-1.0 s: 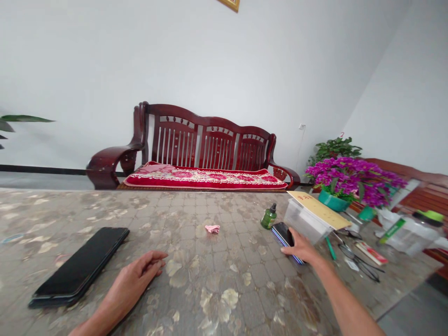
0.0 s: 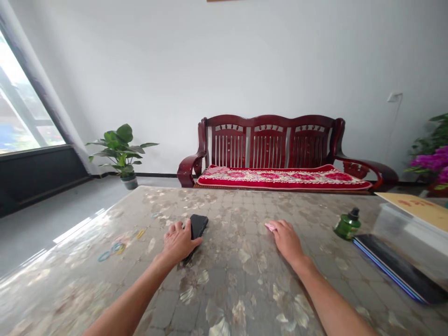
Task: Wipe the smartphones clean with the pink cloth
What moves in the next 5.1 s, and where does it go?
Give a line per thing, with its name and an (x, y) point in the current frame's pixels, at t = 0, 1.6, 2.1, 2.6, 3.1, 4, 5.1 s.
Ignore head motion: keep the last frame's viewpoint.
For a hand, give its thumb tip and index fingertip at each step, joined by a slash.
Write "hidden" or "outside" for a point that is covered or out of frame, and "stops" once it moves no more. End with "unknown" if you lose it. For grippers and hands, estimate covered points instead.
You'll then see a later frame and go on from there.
pink cloth: (270, 227) (277, 222) (264, 222) (276, 221) (272, 233) (274, 240) (270, 237)
black smartphone: (192, 235) (247, 239) (244, 243) stops
green spray bottle: (348, 225) (348, 225) (348, 225) (348, 225) (348, 225) (348, 225) (317, 234)
left hand: (199, 237)/(190, 223) (262, 241)/(255, 225) (261, 211)/(270, 213) (275, 222)/(280, 228) (271, 222)/(281, 218) (275, 233)/(279, 220) (267, 220)/(270, 215)
right hand: (275, 229)/(268, 224) (279, 224)/(276, 223) (271, 228)/(262, 224) (285, 217)/(280, 221) (285, 244)/(273, 237) (316, 214)/(310, 205) (317, 235)/(316, 213)

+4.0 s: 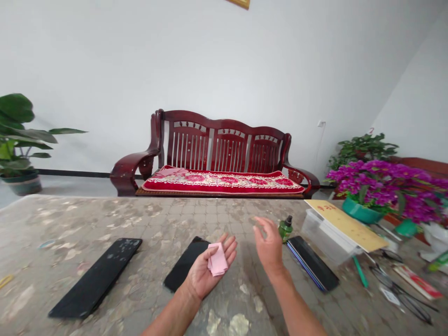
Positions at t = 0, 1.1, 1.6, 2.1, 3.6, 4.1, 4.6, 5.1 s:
pink cloth: (218, 259) (214, 256) (217, 243) (236, 237) (236, 237) (236, 238) (231, 240) (234, 243)
green spray bottle: (284, 230) (260, 245) (247, 255) stops
left hand: (221, 249)/(227, 233) (214, 236)/(219, 228) (212, 225)/(218, 218) (229, 218)/(237, 213) (229, 218)/(237, 214) (229, 219)/(236, 217) (223, 224)/(232, 219) (225, 225)/(233, 220)
right hand: (259, 227)/(255, 218) (260, 245)/(262, 222) (260, 232)/(251, 227) (254, 229)/(248, 227) stops

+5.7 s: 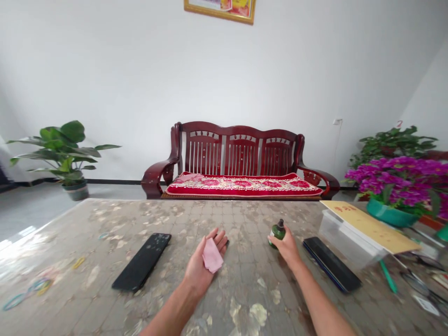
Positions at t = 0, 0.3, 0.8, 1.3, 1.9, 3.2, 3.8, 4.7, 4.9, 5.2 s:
pink cloth: (212, 256) (212, 274) (230, 247) (220, 243) (216, 245) (215, 249) (213, 244) (215, 246) (220, 240) (219, 245)
black smartphone: (214, 252) (214, 252) (209, 256) (213, 262) (215, 266) stops
left hand: (208, 237)/(214, 227) (207, 251)/(219, 243) (210, 276)/(213, 262) (198, 291)/(210, 276) (206, 291)/(209, 291) (204, 290)/(211, 289) (206, 289)/(211, 292) (206, 290)/(211, 291) (206, 290)/(211, 290) (205, 290)/(212, 288)
right hand: (271, 235)/(278, 225) (249, 251)/(248, 249) (230, 241)/(229, 243) (222, 247)/(218, 247) (219, 246)/(214, 251) (217, 249)/(213, 255) (216, 244)/(213, 249) (217, 246)/(214, 251) (221, 240)/(219, 246) (221, 245)/(217, 252)

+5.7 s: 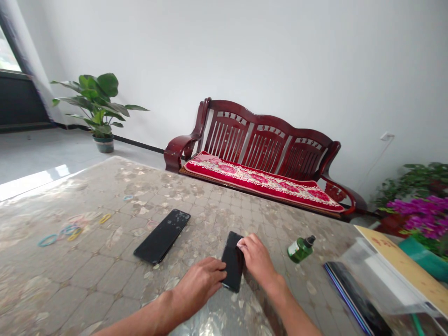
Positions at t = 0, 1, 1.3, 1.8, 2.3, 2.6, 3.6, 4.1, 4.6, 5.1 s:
pink cloth: (241, 244) (230, 235) (225, 245) (225, 248) (233, 249) (239, 240) (239, 254) (235, 250) (231, 251) (231, 247)
left hand: (220, 285)/(227, 284) (221, 284)/(225, 287) (223, 285)/(224, 288) (223, 284)/(224, 289) (222, 282)/(226, 286) (221, 282)/(228, 283) (220, 283)/(229, 282) (220, 283)/(229, 279) (221, 278)/(237, 270) (218, 270)/(232, 256)
right hand: (242, 244)/(238, 250) (232, 236)/(229, 242) (230, 248)/(224, 252) (230, 250)/(225, 256) (238, 251)/(232, 256) (240, 242)/(237, 247) (241, 267)/(239, 250) (241, 263)/(236, 261) (231, 254)/(233, 263) (236, 259)/(227, 258)

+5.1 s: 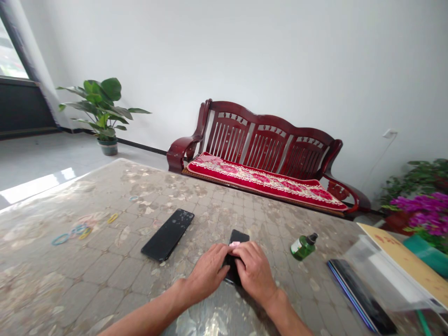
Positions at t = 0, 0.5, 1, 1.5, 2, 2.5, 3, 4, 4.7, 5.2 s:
pink cloth: (234, 245) (236, 247) (237, 242) (238, 244) (231, 242) (236, 245) (238, 260) (259, 244) (249, 246) (243, 232)
black smartphone: (237, 259) (237, 258) (234, 258) (236, 259) (237, 258) (236, 258) (235, 257) (231, 258) (231, 265) (234, 259)
left hand: (222, 267)/(236, 253) (223, 264)/(235, 255) (222, 280)/(232, 265) (223, 281)/(233, 269) (225, 281)/(233, 274) (225, 281)/(232, 273) (224, 280)/(232, 273) (220, 247)/(241, 239) (213, 295)/(226, 259) (226, 282)/(229, 269)
right hand: (239, 256)/(231, 256) (238, 253)/(232, 256) (242, 246)/(235, 249) (243, 245)/(236, 248) (236, 241)/(230, 245) (242, 245)/(236, 249) (243, 260)/(237, 263) (261, 244)/(256, 242) (251, 247)/(245, 246) (245, 233)/(240, 235)

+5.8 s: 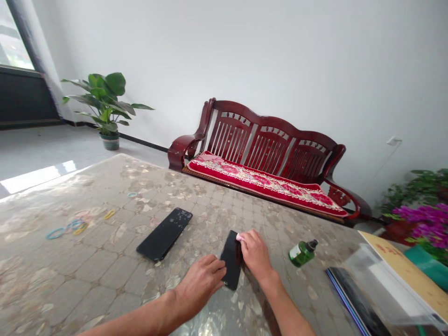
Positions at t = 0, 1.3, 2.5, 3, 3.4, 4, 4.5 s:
pink cloth: (240, 237) (230, 240) (236, 243) (238, 222) (248, 242) (246, 235) (241, 235)
black smartphone: (231, 259) (232, 256) (232, 248) (231, 247) (234, 251) (232, 242) (232, 243)
left hand: (222, 285)/(224, 280) (224, 272)/(220, 277) (223, 263)/(224, 267) (234, 275)/(228, 248) (223, 270)/(239, 242) (214, 251)/(217, 228) (216, 253)/(219, 230)
right hand: (243, 240)/(236, 243) (235, 241)/(228, 245) (242, 247)/(235, 250) (238, 222)/(236, 226) (248, 241)/(244, 243) (250, 238)/(246, 239) (243, 237)/(239, 237)

